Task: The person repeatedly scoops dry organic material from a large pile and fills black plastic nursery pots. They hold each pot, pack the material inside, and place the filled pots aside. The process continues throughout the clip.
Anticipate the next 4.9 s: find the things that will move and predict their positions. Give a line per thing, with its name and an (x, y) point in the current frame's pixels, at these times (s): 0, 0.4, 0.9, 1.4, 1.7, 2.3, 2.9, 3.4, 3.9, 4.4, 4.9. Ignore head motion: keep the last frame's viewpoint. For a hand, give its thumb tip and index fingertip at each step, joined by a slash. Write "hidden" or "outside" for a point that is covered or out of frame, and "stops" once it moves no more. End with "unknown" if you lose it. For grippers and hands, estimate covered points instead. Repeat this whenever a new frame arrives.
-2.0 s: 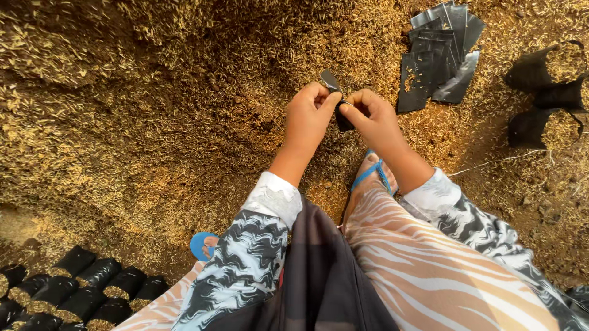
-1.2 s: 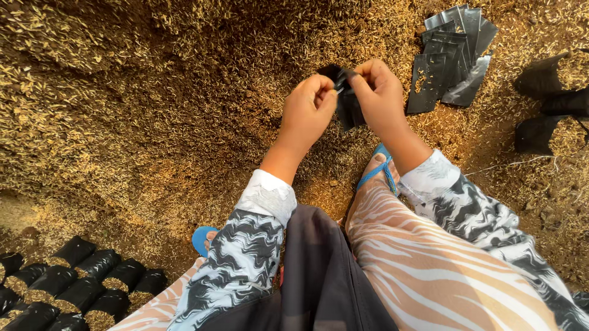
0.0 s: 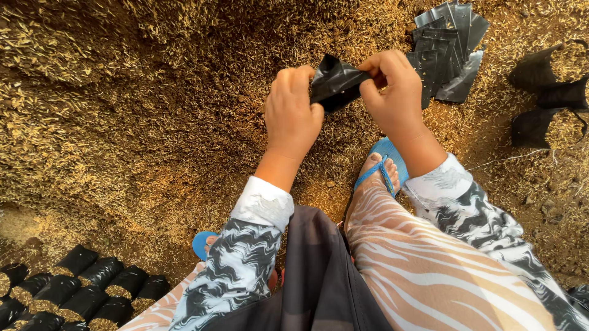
black plastic nursery bag: (337, 84) (342, 87) (352, 87) (339, 80) (339, 72) (361, 91) (352, 76) (335, 94) (325, 100) (298, 99) (254, 103)
left hand: (311, 101)/(310, 78) (330, 95)/(321, 88) (326, 82)/(317, 76) (309, 85)/(310, 89) (307, 77)/(309, 79) (329, 85)/(328, 81) (312, 95)/(315, 81) (313, 79)/(306, 86) (302, 90)/(291, 103) (299, 111)/(293, 106) (240, 98)/(234, 108)
right hand: (370, 80)/(368, 69) (353, 91)/(370, 53) (366, 91)/(367, 71) (362, 94)/(370, 84) (356, 95)/(363, 86) (355, 91)/(347, 85) (350, 87)/(342, 95) (329, 124)/(319, 104) (367, 78)/(320, 81) (310, 90)/(292, 97) (295, 121)/(282, 90)

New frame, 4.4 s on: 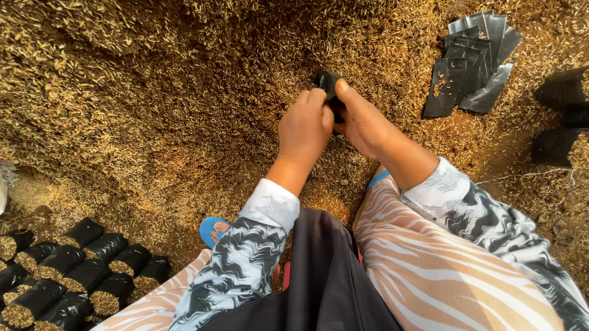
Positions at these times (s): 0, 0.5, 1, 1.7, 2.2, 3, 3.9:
black plastic nursery bag: (329, 93) (283, 93) (312, 92) (307, 90) (307, 88) (306, 90) (305, 82)
left hand: (327, 106)/(322, 100) (270, 86)/(262, 96) (302, 84)/(296, 91) (294, 87)/(290, 93) (291, 92)/(282, 98) (298, 97)/(283, 91) (304, 97)/(291, 87)
right hand: (344, 85)/(322, 91) (318, 116)/(310, 83) (344, 70)/(346, 55) (322, 77)/(329, 58) (320, 82)/(334, 70) (336, 105)/(347, 72) (319, 61)/(313, 56)

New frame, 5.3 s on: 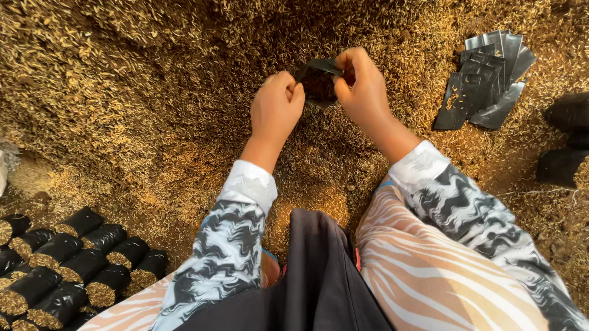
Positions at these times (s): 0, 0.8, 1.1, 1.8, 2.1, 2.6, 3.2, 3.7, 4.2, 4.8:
left hand: (299, 89)/(291, 96) (303, 69)/(301, 68) (296, 75)/(292, 78) (297, 88)/(278, 85) (317, 105)/(310, 122) (318, 107)/(313, 121) (310, 101)/(295, 114) (317, 104)/(315, 121) (316, 107)/(318, 119) (319, 106)/(311, 120)
right hand: (339, 79)/(342, 63) (327, 107)/(316, 78) (333, 95)/(319, 90) (341, 105)/(345, 93) (367, 66)/(364, 61) (333, 73)/(329, 63) (345, 104)/(361, 78) (360, 83)/(362, 81) (330, 96)/(316, 87) (337, 107)/(319, 89)

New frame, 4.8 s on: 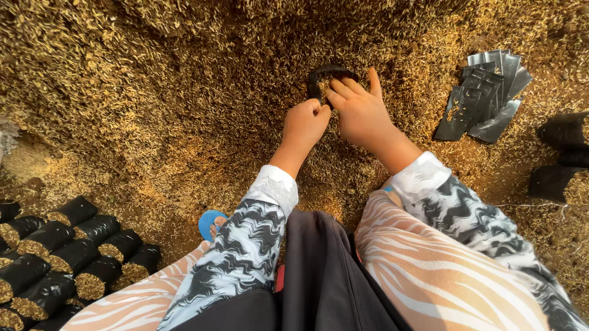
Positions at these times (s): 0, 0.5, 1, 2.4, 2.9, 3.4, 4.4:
left hand: (328, 107)/(319, 120) (315, 85)/(304, 99) (318, 93)/(307, 112) (317, 103)/(307, 110) (325, 92)/(311, 104) (321, 95)/(304, 114) (318, 99)/(309, 111)
right hand: (346, 109)/(330, 90) (337, 84)/(349, 79) (381, 98)/(408, 73) (335, 115)/(320, 85) (334, 87)/(350, 84) (351, 128)/(366, 101) (345, 87)/(335, 75)

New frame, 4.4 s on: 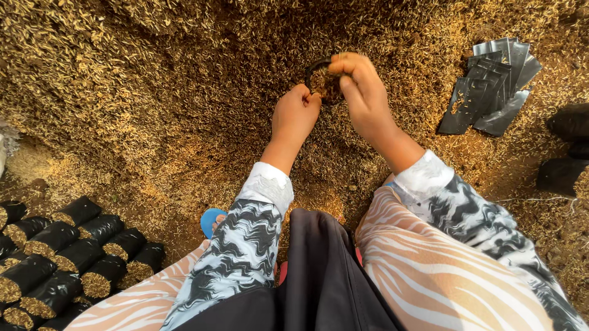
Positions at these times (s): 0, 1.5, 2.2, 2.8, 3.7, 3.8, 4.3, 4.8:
left hand: (317, 96)/(309, 108) (321, 96)/(308, 113) (315, 96)/(307, 105) (322, 72)/(317, 65) (320, 70)/(315, 66) (323, 77)/(310, 68) (316, 88)/(301, 96) (313, 85)/(302, 99)
right hand: (345, 83)/(334, 71) (364, 95)/(362, 85) (340, 111)/(325, 84) (336, 94)/(353, 73) (329, 74)/(336, 62) (334, 76)/(346, 61) (328, 94)/(344, 76) (358, 102)/(357, 94)

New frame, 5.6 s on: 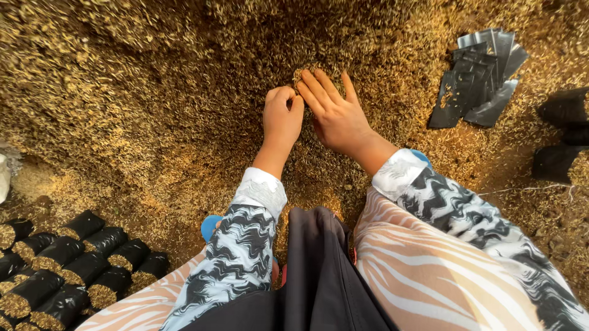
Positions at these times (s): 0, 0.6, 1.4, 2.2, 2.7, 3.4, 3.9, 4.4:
black plastic nursery bag: (312, 87) (413, 116) (553, 146) (553, 137) stops
black plastic nursery bag: (492, 105) (492, 105) (492, 105) (524, 92) (357, 107) (336, 92) (338, 94) (352, 86)
left hand: (299, 95)/(295, 97) (383, 124)/(379, 121) (414, 145)/(413, 141) (394, 138)/(394, 135) (356, 102)/(354, 105) (330, 89)/(329, 96) (329, 91)/(328, 98) (345, 93)/(341, 90)
right hand: (319, 119)/(303, 82) (388, 139)/(401, 94) (528, 147)/(574, 125) (510, 100)/(533, 85) (366, 128)/(363, 113) (354, 115)/(357, 93) (363, 101)/(362, 102) (365, 95)/(375, 92)

